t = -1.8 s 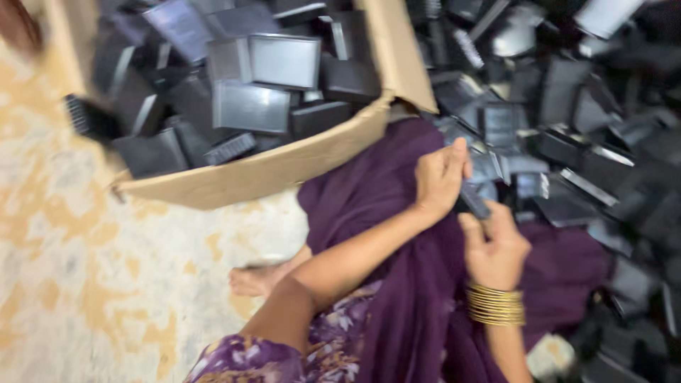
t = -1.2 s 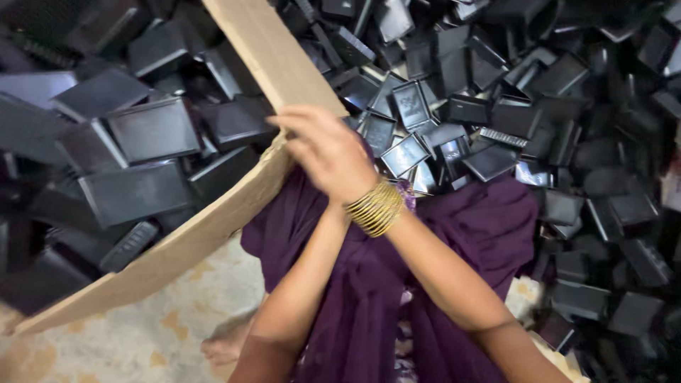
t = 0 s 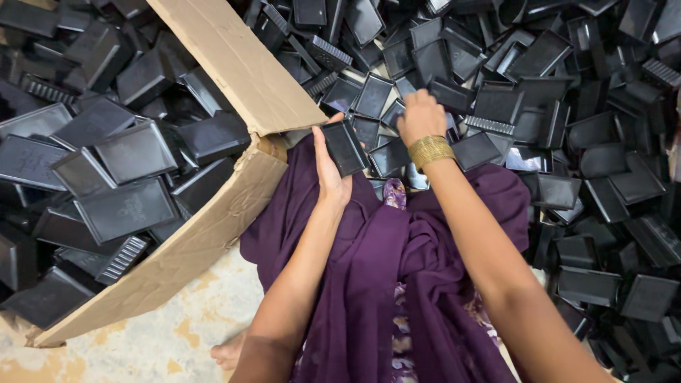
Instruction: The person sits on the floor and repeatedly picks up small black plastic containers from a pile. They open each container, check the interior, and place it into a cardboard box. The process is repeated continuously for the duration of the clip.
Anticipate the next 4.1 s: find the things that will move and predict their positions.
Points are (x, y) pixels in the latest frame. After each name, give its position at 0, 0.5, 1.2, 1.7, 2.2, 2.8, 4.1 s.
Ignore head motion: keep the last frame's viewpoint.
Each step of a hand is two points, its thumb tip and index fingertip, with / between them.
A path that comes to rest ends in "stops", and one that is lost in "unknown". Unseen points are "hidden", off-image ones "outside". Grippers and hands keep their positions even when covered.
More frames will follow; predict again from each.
black plastic container half: (345, 148) (348, 149) (338, 148) (353, 146) (359, 149) (359, 151) hidden
black plastic container half: hidden hidden (353, 139) (369, 141) (370, 148) (368, 150) hidden
left hand: (314, 129)/(341, 115) (320, 129)/(348, 119) (320, 126)/(348, 119) (335, 123)/(361, 110) (341, 125)/(367, 112) (344, 127)/(370, 116) (182, 230)/(86, 164)
right hand: (400, 127)/(412, 107) (431, 67)/(460, 43) (349, 165)/(360, 145) (366, 159)/(385, 129) (363, 174)/(380, 124) (361, 176)/(377, 128) (414, 187)/(412, 177)

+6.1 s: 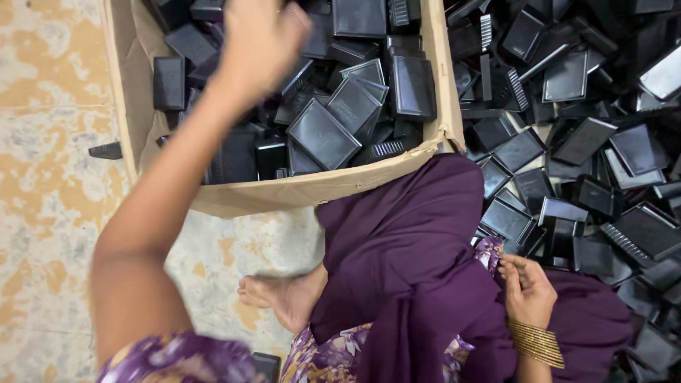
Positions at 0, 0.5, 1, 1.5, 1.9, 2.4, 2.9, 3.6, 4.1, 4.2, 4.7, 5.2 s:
black plastic container half: hidden hidden hidden hidden hidden (477, 185) (502, 223) (495, 225) (505, 233) (509, 234) (500, 257) (289, 94)
black plastic container half: hidden hidden hidden hidden (582, 292) (611, 265) (548, 236) (528, 242) (510, 237) (511, 236) (501, 258) (290, 95)
right hand: (508, 262)/(505, 256) (501, 260)/(499, 254) (534, 156)/(540, 159) (556, 136)/(568, 116) (580, 315)/(603, 302) (575, 285)/(614, 274) (523, 254)/(576, 228) (500, 263)/(547, 239) (486, 262)/(532, 237) (492, 262)/(537, 236) (491, 265)/(512, 251) (564, 262)/(584, 226)

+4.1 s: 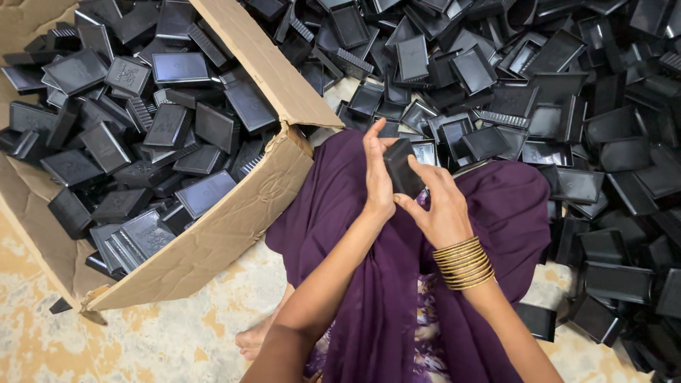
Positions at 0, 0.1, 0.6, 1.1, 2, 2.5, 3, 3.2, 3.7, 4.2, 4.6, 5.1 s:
black plastic container half: (400, 168) (401, 167) (403, 188) (121, 164) hidden hidden hidden hidden hidden hidden hidden hidden
black plastic container half: (405, 168) (403, 167) (405, 188) (123, 164) hidden hidden hidden hidden hidden hidden hidden hidden
black plastic container: hidden hidden hidden hidden (493, 112) (413, 157) (412, 159) (415, 157) (407, 158) (410, 158) (409, 155) (410, 152)
left hand: (368, 140)/(382, 120) (364, 139)/(383, 120) (385, 142)/(388, 165) (130, 152)/(105, 184) (407, 141)/(406, 132) (384, 129)/(408, 114) (387, 129)/(400, 110) (387, 131)/(399, 111) (383, 133)/(395, 112) (387, 133)/(398, 111) (386, 137)/(388, 108) (391, 143)/(391, 109)
right hand: (397, 198)/(415, 158) (399, 196)/(417, 155) (400, 198)/(407, 178) (481, 162)/(472, 126) (487, 124)/(490, 97) (421, 154)/(435, 135) (406, 161)/(427, 126) (409, 159)/(431, 125) (400, 166)/(418, 130) (400, 166)/(422, 129) (400, 171)/(421, 130) (405, 175)/(422, 133)

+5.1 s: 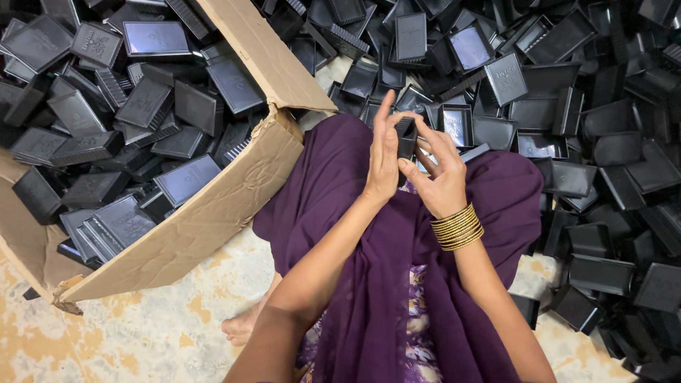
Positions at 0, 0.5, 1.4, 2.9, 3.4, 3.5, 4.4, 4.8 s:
black plastic container: (405, 140) (411, 151) (291, 96) hidden hidden hidden hidden hidden
black plastic container half: hidden hidden hidden (481, 74) (465, 108) (431, 133) (423, 141) (427, 147)
black plastic container half: hidden hidden hidden (507, 191) (518, 149) (476, 141) (437, 139) (432, 147)
left hand: (387, 130)/(387, 93) (390, 121)/(396, 118) (341, 121)/(338, 109) (455, 112)/(469, 100) (454, 116)/(440, 113) (449, 129)/(438, 130) (412, 128)/(429, 105) (397, 121)/(417, 112)
right hand: (399, 163)/(418, 120) (401, 165)/(420, 128) (329, 131)/(335, 90) (498, 212)/(525, 197) (494, 174)/(538, 136) (466, 166)/(505, 124) (421, 168)/(449, 126) (428, 169)/(453, 137)

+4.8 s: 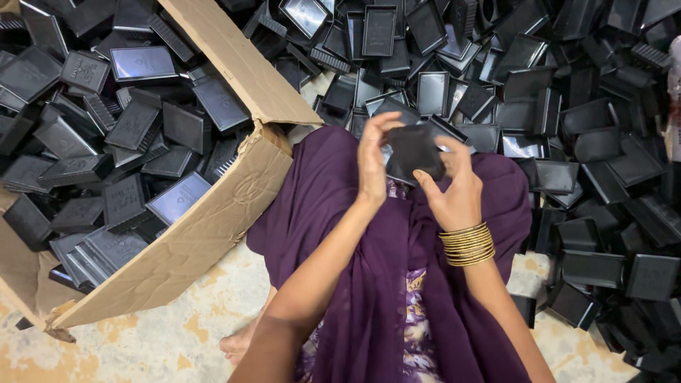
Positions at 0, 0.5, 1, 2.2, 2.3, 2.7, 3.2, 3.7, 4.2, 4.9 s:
black plastic container half: (411, 152) (392, 165) (93, 167) hidden hidden hidden hidden hidden hidden hidden
black plastic container half: (415, 152) (394, 166) (93, 167) hidden hidden hidden hidden hidden hidden hidden
black plastic container half: hidden hidden hidden (360, 124) (359, 121) (360, 118) (378, 128) (381, 131) (382, 126) (377, 156)
black plastic container half: hidden hidden hidden hidden hidden (437, 97) (395, 123) (396, 126) (387, 125) (379, 157)
left hand: (379, 129)/(399, 120) (353, 124)/(378, 147) (320, 138)/(330, 118) (351, 108)/(354, 104) (348, 106)/(352, 102) (354, 109)/(353, 90) (360, 104)/(384, 90) (367, 105)/(393, 93) (353, 105)/(375, 89) (325, 111)/(357, 141)
right hand: (413, 174)/(434, 142) (398, 185)/(407, 167) (312, 129)/(314, 100) (408, 106)/(397, 121) (424, 103)/(432, 101) (442, 98)/(453, 99) (381, 133)/(406, 127) (386, 129)/(407, 96) (378, 145)/(399, 98) (384, 173)/(390, 157)

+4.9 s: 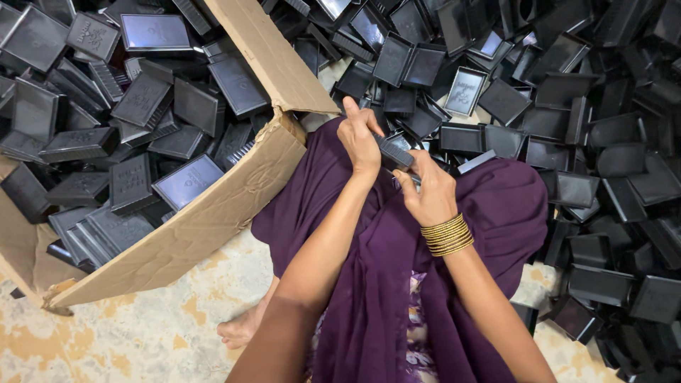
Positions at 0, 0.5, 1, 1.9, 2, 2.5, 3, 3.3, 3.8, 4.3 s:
black plastic container half: (395, 152) (100, 185) hidden hidden hidden hidden hidden hidden hidden hidden
black plastic container half: (397, 153) (100, 185) hidden hidden hidden hidden hidden hidden hidden hidden
black plastic container half: hidden hidden (381, 124) (401, 130) (397, 122) (402, 125) (402, 120) (406, 141) (401, 131) hidden
black plastic container half: hidden hidden hidden (430, 105) (417, 118) (434, 113) (407, 119) (408, 141) (401, 131) hidden
left hand: (345, 101)/(375, 134) (329, 114)/(348, 103) (361, 102)/(377, 99) (396, 101)/(407, 97) (410, 106)/(414, 95) (391, 96)/(411, 82) (384, 97)/(408, 79) (371, 100)/(386, 115) (342, 101)/(368, 99) (345, 103)/(361, 100)
right hand: (400, 170)/(409, 154) (337, 117)/(339, 79) (407, 134)/(406, 120) (446, 127)/(460, 106) (413, 159)/(431, 133) (428, 141)/(454, 107) (400, 149)/(422, 109) (408, 158)/(418, 135) (409, 139)/(412, 122) (409, 118)/(422, 96)

